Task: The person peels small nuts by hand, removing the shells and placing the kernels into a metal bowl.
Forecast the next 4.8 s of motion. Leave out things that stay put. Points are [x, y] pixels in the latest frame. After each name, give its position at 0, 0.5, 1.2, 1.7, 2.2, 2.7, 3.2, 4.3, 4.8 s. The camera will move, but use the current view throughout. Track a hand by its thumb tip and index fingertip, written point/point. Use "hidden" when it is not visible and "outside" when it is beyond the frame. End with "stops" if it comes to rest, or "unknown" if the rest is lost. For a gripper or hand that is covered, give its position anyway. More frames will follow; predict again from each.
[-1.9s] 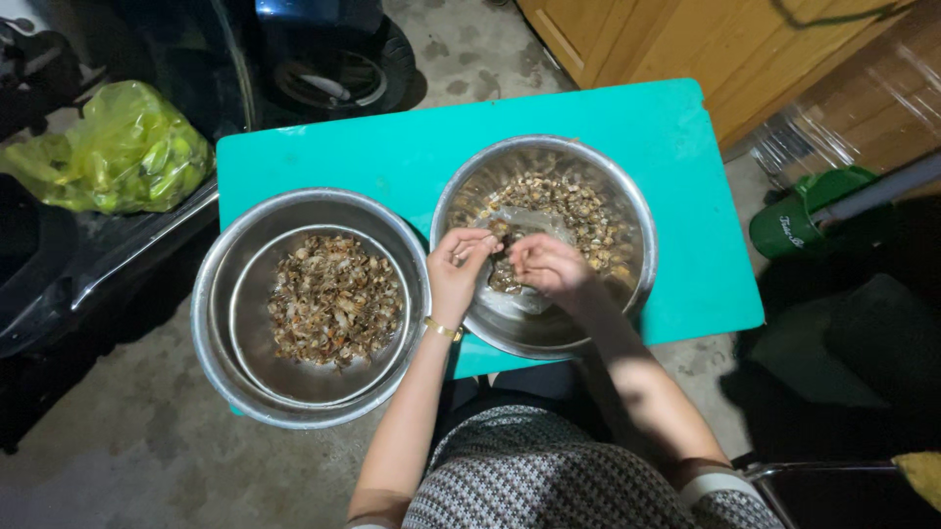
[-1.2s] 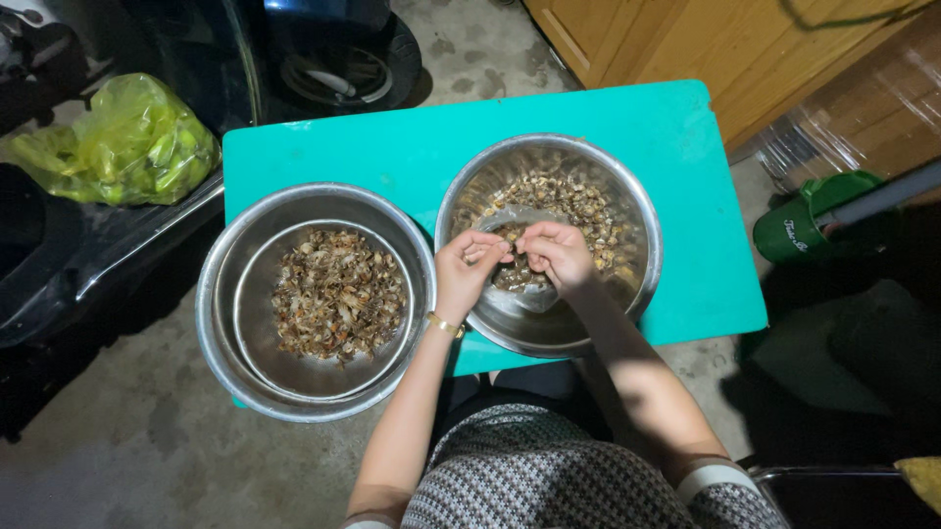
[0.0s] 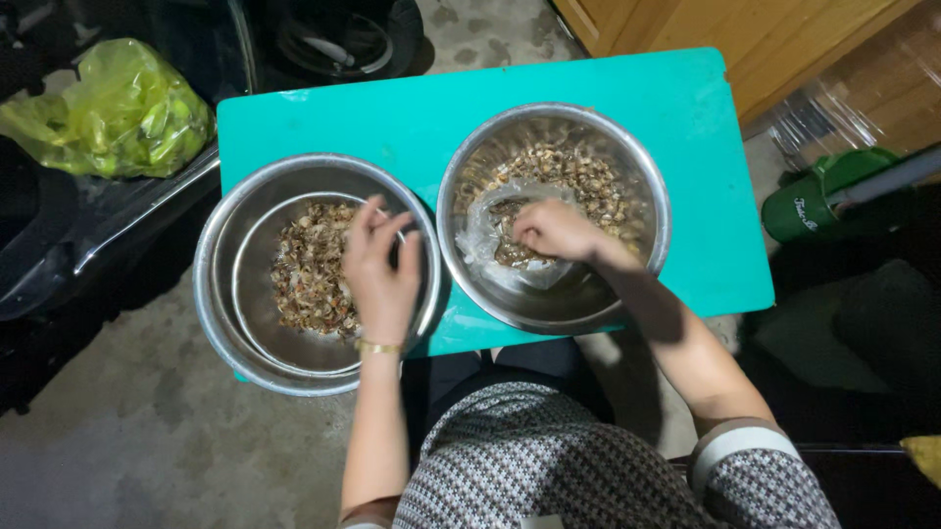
small brown nut: [516, 237] [528, 234] [544, 226] [542, 226] [540, 213] [527, 210] [393, 218] hidden hidden
left hand: [407, 236]/[401, 216] [518, 234]/[520, 219] [531, 235]/[527, 230] [530, 228]/[531, 227] [511, 218]/[520, 213] [509, 224]/[517, 221] [380, 232]/[378, 227] [547, 233]/[537, 224] [534, 223]/[532, 221]
right hand: [530, 233]/[515, 233] [546, 250]/[543, 239] [561, 226]/[560, 218] [553, 227]/[550, 225] [550, 216]/[541, 205] [549, 208]/[549, 206] [593, 163]/[592, 145] [556, 212]/[554, 214] [567, 206]/[570, 203]

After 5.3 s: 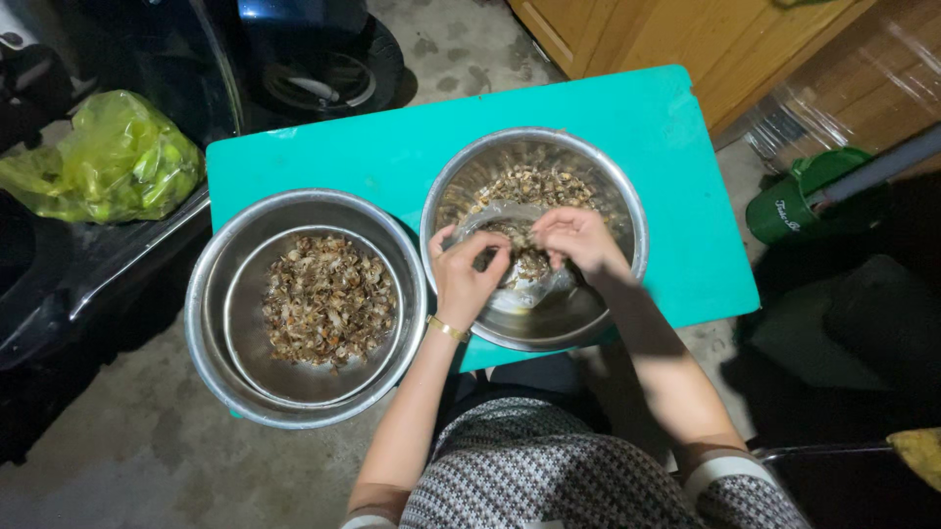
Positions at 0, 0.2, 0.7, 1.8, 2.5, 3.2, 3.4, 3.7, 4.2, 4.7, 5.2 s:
small brown nut: [513, 244] [518, 244] [516, 234] [475, 241] hidden hidden hidden hidden hidden hidden hidden
small brown nut: hidden hidden hidden hidden [508, 241] [515, 244] [513, 247] [511, 244] [498, 234] [506, 238] [478, 235]
left hand: [504, 248]/[504, 249] [499, 241]/[500, 235] [500, 244]/[507, 238] [460, 241]/[460, 235] [423, 257]/[416, 239] [511, 258]/[503, 245] [504, 256]/[499, 244] [503, 253]/[494, 243] [489, 243]/[481, 231] [499, 251]/[495, 244] [472, 242]/[472, 242]
right hand: [539, 243]/[535, 238] [550, 235]/[541, 223] [530, 232]/[524, 231] [563, 180]/[566, 173] [520, 245]/[511, 239] [533, 244]/[529, 241] [530, 242]/[527, 239] [519, 253]/[522, 241] [544, 235]/[537, 237] [520, 245]/[512, 244] [528, 247]/[524, 244]

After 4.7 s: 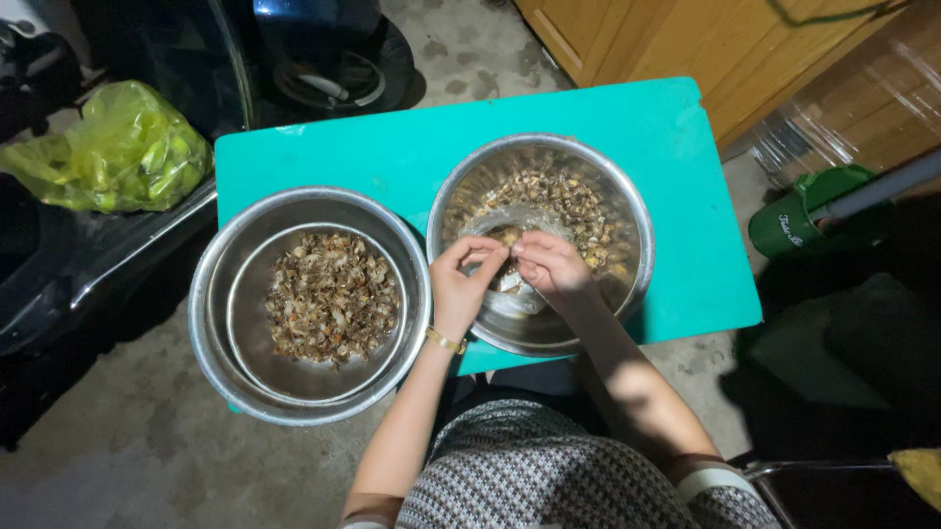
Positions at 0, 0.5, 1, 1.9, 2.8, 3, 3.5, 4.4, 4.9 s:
clear plastic bag of nuts: [513, 269] [513, 269] [513, 269] [490, 243] [509, 260] stops
small brown nut: [510, 241] [482, 237] hidden hidden hidden hidden hidden hidden hidden
left hand: [503, 254]/[499, 247] [477, 244]/[477, 244] [339, 273]/[337, 260] [489, 279]/[495, 262] [497, 258]/[488, 229] [519, 261]/[504, 230] [499, 256]/[490, 250] [500, 256]/[494, 254] [493, 252]/[488, 245]
right hand: [524, 249]/[515, 247] [531, 250]/[527, 247] [546, 196]/[544, 177] [519, 231]/[492, 222] [528, 231]/[526, 229] [521, 234]/[520, 238] [527, 232]/[529, 229] [527, 250]/[523, 245] [515, 247]/[503, 245]

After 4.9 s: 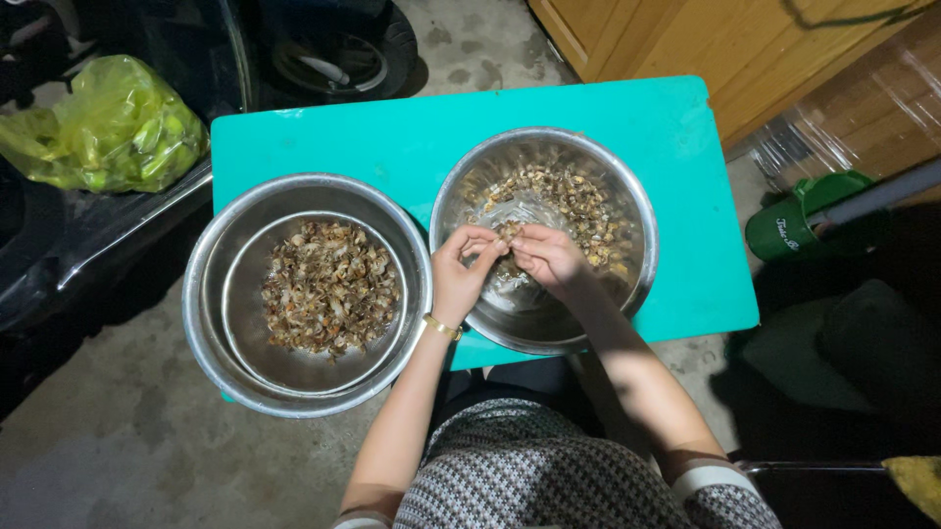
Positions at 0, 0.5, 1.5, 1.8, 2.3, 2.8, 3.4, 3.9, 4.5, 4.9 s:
small brown nut: hidden hidden [498, 237] [521, 245] [530, 238] [506, 227] [522, 234] hidden hidden hidden
left hand: [500, 245]/[495, 239] [498, 248]/[494, 249] [463, 259]/[456, 232] [513, 258]/[510, 239] [524, 250]/[518, 239] [499, 239]/[496, 230] [516, 245]/[512, 237] [390, 261]/[376, 237] [521, 229]/[522, 231] [526, 240]/[529, 228]
right hand: [521, 241]/[509, 239] [523, 246]/[517, 245] [519, 262]/[511, 261] [530, 254]/[530, 247] [543, 245]/[542, 234] [557, 236]/[549, 230] [536, 240]/[531, 238] [565, 226]/[560, 224] [574, 235]/[569, 228] [557, 239]/[552, 231]

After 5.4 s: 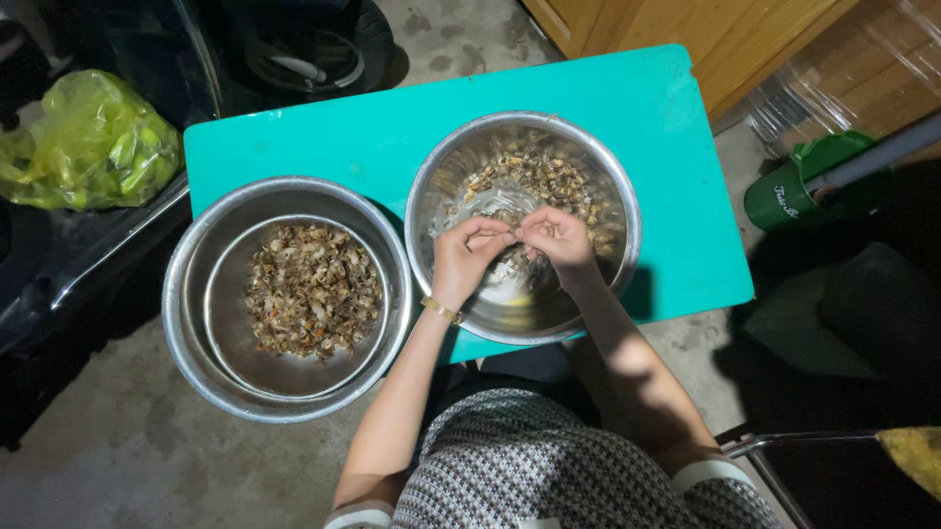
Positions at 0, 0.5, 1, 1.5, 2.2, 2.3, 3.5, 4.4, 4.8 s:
small brown nut: hidden hidden hidden hidden hidden [514, 219] [518, 230] [521, 224] [482, 215]
left hand: [507, 237]/[504, 228] [488, 225]/[487, 215] [508, 232]/[504, 226] [367, 235]/[359, 222] [501, 209]/[504, 210] [503, 224]/[503, 216] [510, 237]/[502, 236] [516, 232]/[511, 228] [474, 215]/[476, 215]
right hand: [524, 234]/[524, 230] [533, 230]/[516, 230] [531, 229]/[527, 230] [550, 213]/[534, 219] [560, 210]/[562, 214] [557, 211]/[558, 216] [531, 234]/[526, 228] [531, 229]/[530, 227] [534, 237]/[527, 236]

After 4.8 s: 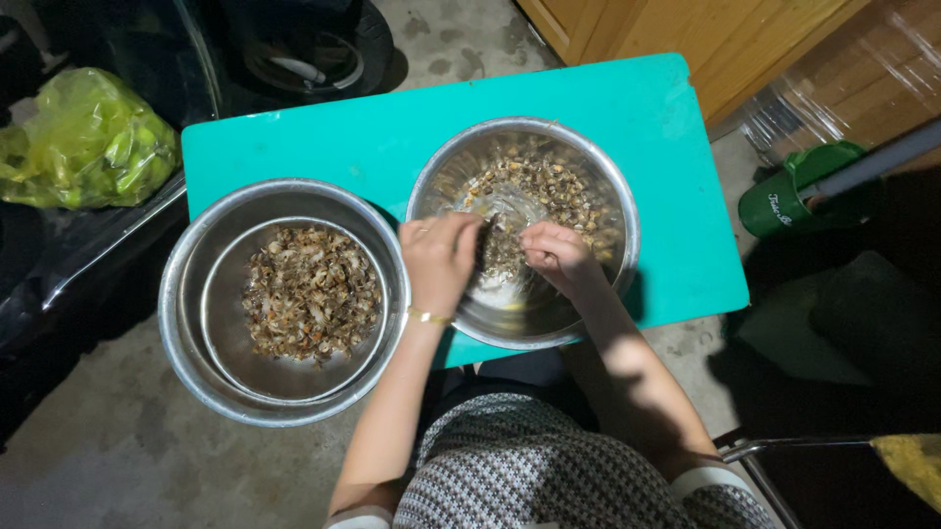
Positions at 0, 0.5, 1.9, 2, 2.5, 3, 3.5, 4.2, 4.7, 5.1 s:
small brown nut: hidden hidden [522, 236] [523, 236] [518, 234] [522, 231] [491, 218] hidden hidden hidden
left hand: [476, 220]/[478, 220] [470, 244]/[471, 234] [516, 239]/[513, 235] [517, 240]/[515, 236] [507, 231]/[505, 224] [514, 238]/[511, 232] [483, 221]/[479, 219] [384, 254]/[382, 236] [485, 238]/[484, 242] [490, 246]/[493, 249]
right hand: [534, 242]/[527, 241] [550, 219]/[549, 222] [529, 237]/[528, 235] [532, 236]/[530, 234] [530, 235]/[520, 236] [533, 233]/[529, 230] [535, 233]/[531, 229] [534, 184]/[526, 167] [541, 218]/[540, 218] [536, 222]/[534, 221]

